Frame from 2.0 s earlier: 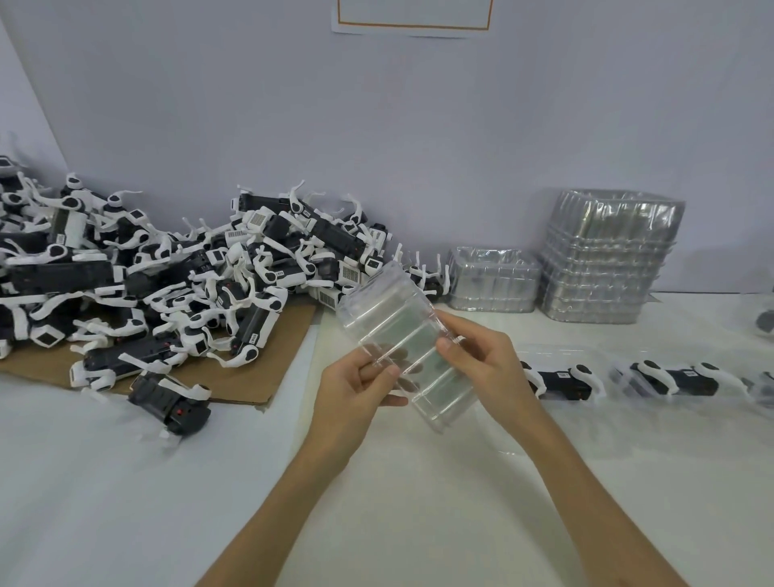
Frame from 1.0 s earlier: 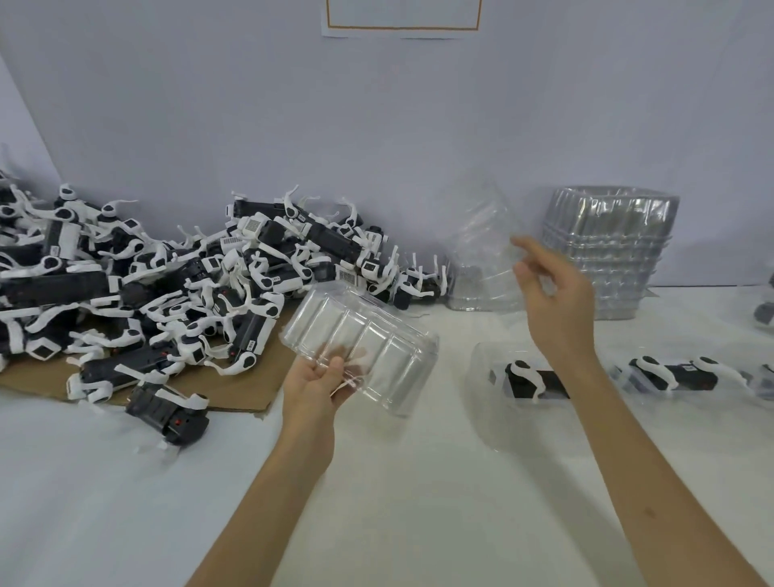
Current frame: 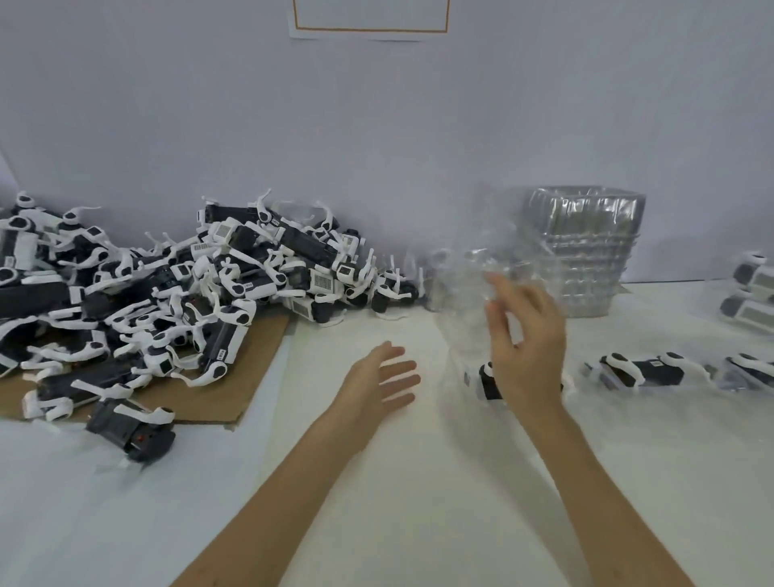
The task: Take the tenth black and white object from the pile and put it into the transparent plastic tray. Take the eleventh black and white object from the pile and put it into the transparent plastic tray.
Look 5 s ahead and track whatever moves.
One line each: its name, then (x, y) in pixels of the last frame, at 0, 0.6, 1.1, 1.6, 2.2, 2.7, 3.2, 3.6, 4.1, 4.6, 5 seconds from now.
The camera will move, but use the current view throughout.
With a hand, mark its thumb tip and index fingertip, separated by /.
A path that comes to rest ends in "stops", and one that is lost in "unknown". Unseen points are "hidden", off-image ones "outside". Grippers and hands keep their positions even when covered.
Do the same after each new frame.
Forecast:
clear plastic tray: (496, 272) (370, 402) (374, 403) (377, 402) (385, 398) (387, 405) (379, 405) (379, 404) (384, 420) stops
black and white toy robot dog: (223, 343) (223, 343) (223, 343) (223, 343) (223, 343) (223, 343) (224, 341) (263, 340) (313, 362) (357, 296) (420, 335)
clear tray with toy robot dog: (514, 382) (514, 382) (585, 375) (667, 366) (724, 361) (643, 377) stops
left hand: (391, 345)/(408, 353) (312, 361)/(307, 343) (318, 373)/(323, 349) (324, 370)/(326, 347) (326, 364)/(324, 351) (328, 361)/(329, 351) (245, 383)/(200, 366) (260, 380)/(245, 367) (295, 356)/(289, 367) (315, 336)/(330, 331) (375, 358)/(381, 343)
right hand: (492, 300)/(487, 271) (425, 338)/(407, 318) (470, 340)/(462, 327) (558, 332)/(540, 336) (607, 327)/(593, 330) (399, 379)/(397, 390) (404, 390)/(397, 394) (410, 383)/(402, 389) (413, 379)/(404, 383) (411, 350)/(413, 303) (410, 354)/(420, 301)

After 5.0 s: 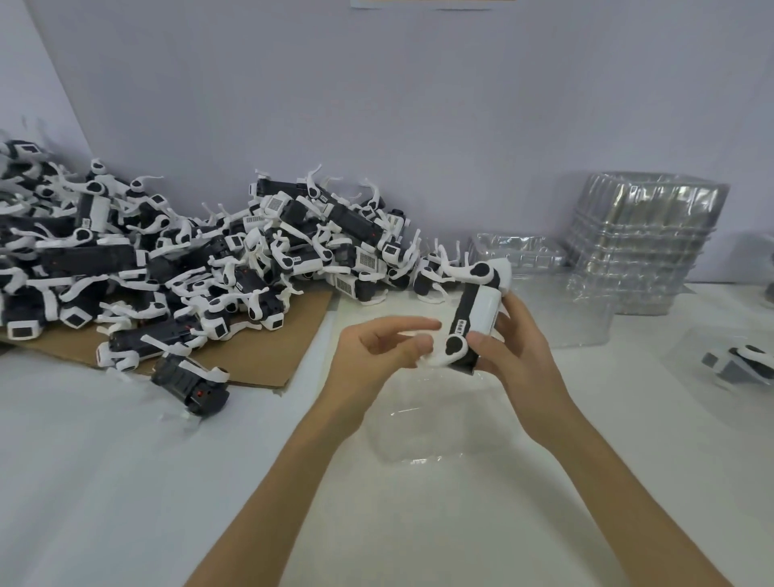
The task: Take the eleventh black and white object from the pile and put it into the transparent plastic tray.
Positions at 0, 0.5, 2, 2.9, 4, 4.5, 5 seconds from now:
clear plastic tray: (435, 405) (457, 398) (460, 409) (453, 366) (482, 380) (571, 347) (588, 360)
black and white toy robot dog: (474, 317) (554, 306) (468, 389) (458, 348) (482, 360) (580, 334) (583, 337)
left hand: (430, 335)/(435, 322) (416, 353)/(391, 344) (430, 366)/(406, 345) (430, 350)/(395, 300) (404, 351)/(411, 346) (408, 360)/(421, 363) (406, 364)/(418, 367)
right hand: (465, 335)/(476, 282) (549, 304)/(541, 285) (506, 323)/(493, 320) (492, 345)/(498, 298) (477, 391)/(455, 376) (560, 356)/(540, 351) (555, 308)/(543, 287)

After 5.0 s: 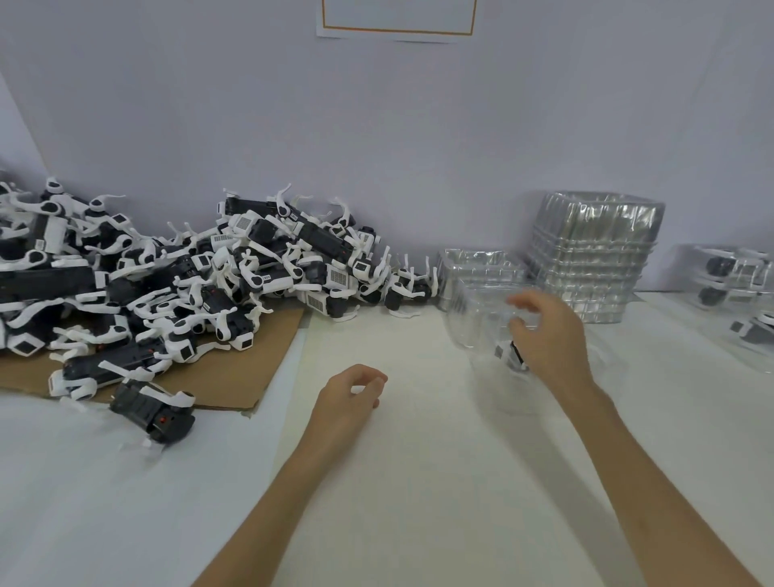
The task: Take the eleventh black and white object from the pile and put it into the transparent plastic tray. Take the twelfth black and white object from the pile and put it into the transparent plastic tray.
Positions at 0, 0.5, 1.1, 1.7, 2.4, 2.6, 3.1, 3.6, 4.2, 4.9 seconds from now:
stack of clear plastic trays: (498, 315) (480, 313) (343, 294) (354, 327) (366, 321) (370, 320) (405, 217) (483, 232) (456, 300) (451, 299)
clear plastic tray: hidden hidden hidden hidden hidden hidden hidden (521, 163) (396, 338) (405, 391)
left hand: (376, 379)/(388, 382) (380, 380)/(391, 383) (377, 352)/(356, 336) (339, 350)/(339, 348) (344, 351)/(351, 336) (353, 350)/(358, 337) (354, 352)/(342, 333) (362, 357)/(361, 346) (296, 354)/(306, 351) (349, 372)/(340, 345)
right hand: (516, 320)/(504, 300) (490, 309)/(466, 304) (392, 299)/(365, 277) (433, 315)/(427, 281) (412, 319)/(408, 281) (384, 342)/(386, 298) (414, 253)/(411, 213) (500, 188)/(481, 174) (397, 354)/(363, 331) (447, 321)/(443, 283)

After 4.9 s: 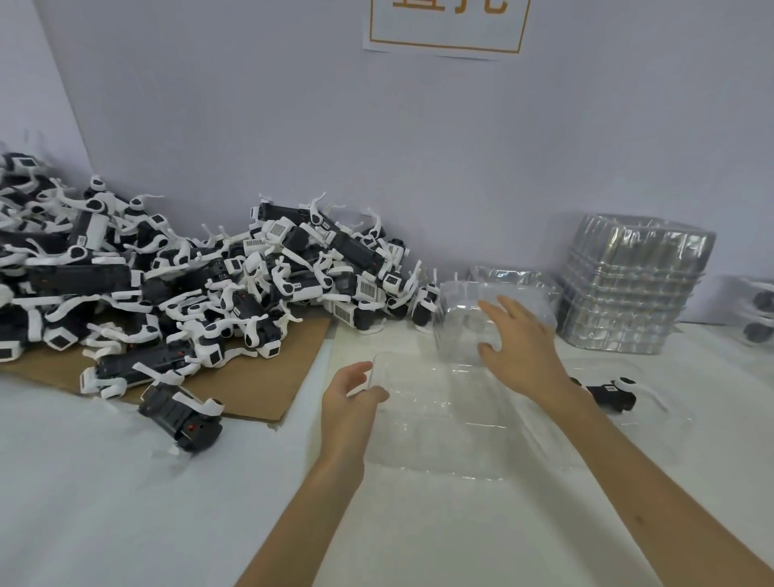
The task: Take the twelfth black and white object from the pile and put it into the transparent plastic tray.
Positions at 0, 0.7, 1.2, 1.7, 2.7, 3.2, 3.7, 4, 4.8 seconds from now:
clear plastic tray: (438, 414) (426, 413) (430, 414) (429, 415) (443, 417) (450, 429) (456, 431) (456, 418) (443, 379)
black and white toy robot dog: (181, 418) (181, 418) (189, 413) (317, 337) (482, 333) (461, 373) (456, 409) (451, 399) (439, 362)
left hand: (381, 391)/(374, 361) (229, 364)/(263, 388) (223, 410)/(218, 402) (298, 351)/(313, 350) (385, 371)/(383, 343) (385, 384)/(385, 358) (415, 392)/(416, 390) (397, 383)/(395, 351) (420, 391)/(369, 347)
right hand: (483, 343)/(479, 303) (450, 387)/(434, 384) (463, 382)/(443, 384) (471, 375)/(450, 374) (492, 357)/(497, 322) (474, 384)/(456, 357) (476, 403)/(434, 397) (463, 387)/(446, 370) (477, 365)/(485, 346)

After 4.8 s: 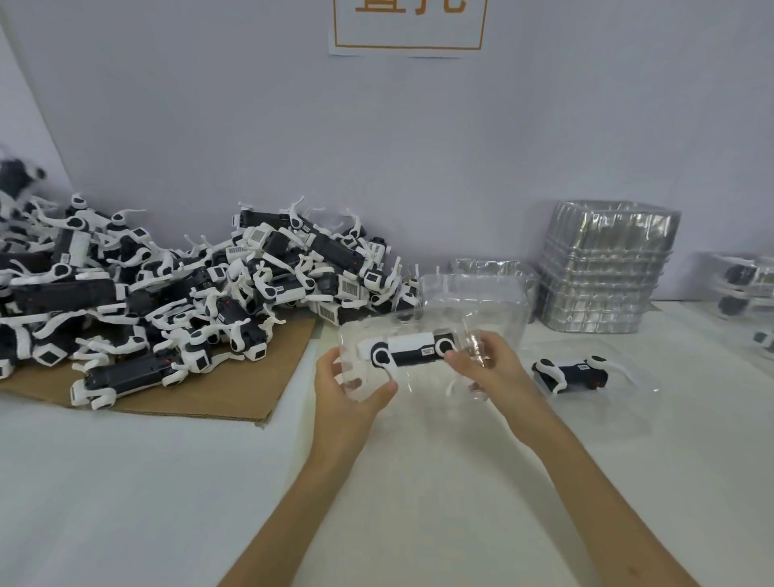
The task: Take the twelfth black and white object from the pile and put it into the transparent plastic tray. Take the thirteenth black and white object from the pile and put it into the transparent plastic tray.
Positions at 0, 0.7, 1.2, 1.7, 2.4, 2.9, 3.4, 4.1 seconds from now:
stack of clear plastic trays: (474, 309) (474, 309) (474, 309) (474, 309) (468, 313) (400, 346) (392, 353) (402, 336)
clear plastic tray: (414, 367) (432, 398) (485, 392) (658, 386) stops
black and white toy robot dog: (409, 351) (431, 379) (499, 376) (662, 367) stops
left hand: (397, 381)/(347, 342) (364, 368)/(375, 363) (354, 357)/(392, 361) (356, 359)/(391, 361) (345, 362)/(384, 369) (376, 356)/(398, 363) (400, 365)/(379, 382) (381, 366)/(403, 365)
right hand: (448, 352)/(460, 334) (443, 355)/(430, 335) (439, 381)/(415, 380) (561, 368)/(562, 356) (484, 309)/(477, 283) (432, 342)/(434, 342) (411, 343)/(408, 356) (442, 323)/(433, 327)

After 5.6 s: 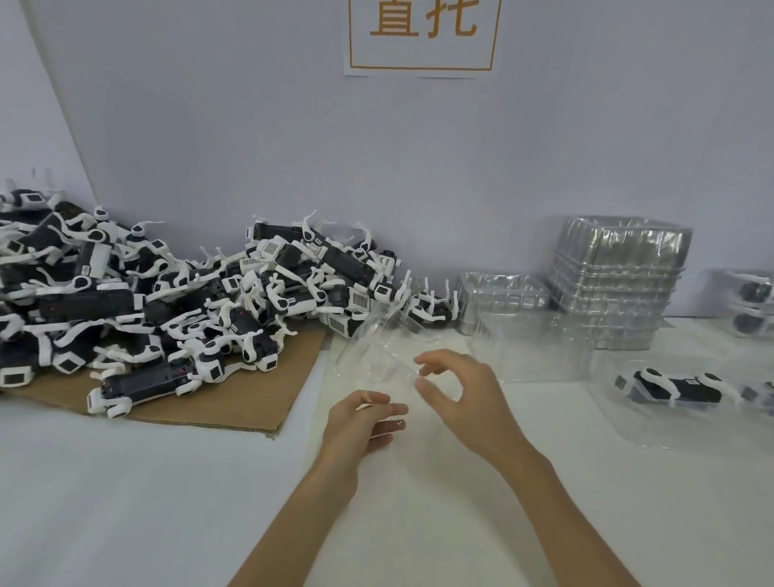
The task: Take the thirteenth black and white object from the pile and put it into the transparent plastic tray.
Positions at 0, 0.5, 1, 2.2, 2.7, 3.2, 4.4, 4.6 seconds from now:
clear plastic tray: (393, 351) (439, 395) (424, 399) (424, 399) (424, 399) (424, 399) (445, 391) (445, 393)
black and white toy robot dog: hidden hidden (391, 302) (491, 315) (471, 376) (485, 342) (450, 376) (448, 380)
left hand: (393, 410)/(390, 402) (339, 382)/(335, 377) (409, 406)/(402, 389) (377, 377)/(376, 359) (454, 420)/(445, 401) (403, 388)/(388, 351) (382, 386)/(394, 367) (382, 387)/(397, 366)
right hand: (419, 380)/(413, 366) (447, 370)/(435, 375) (382, 315)/(393, 285) (502, 280)/(481, 284) (458, 345)/(458, 337) (457, 350)/(500, 313) (454, 380)/(442, 354) (454, 381)/(440, 357)

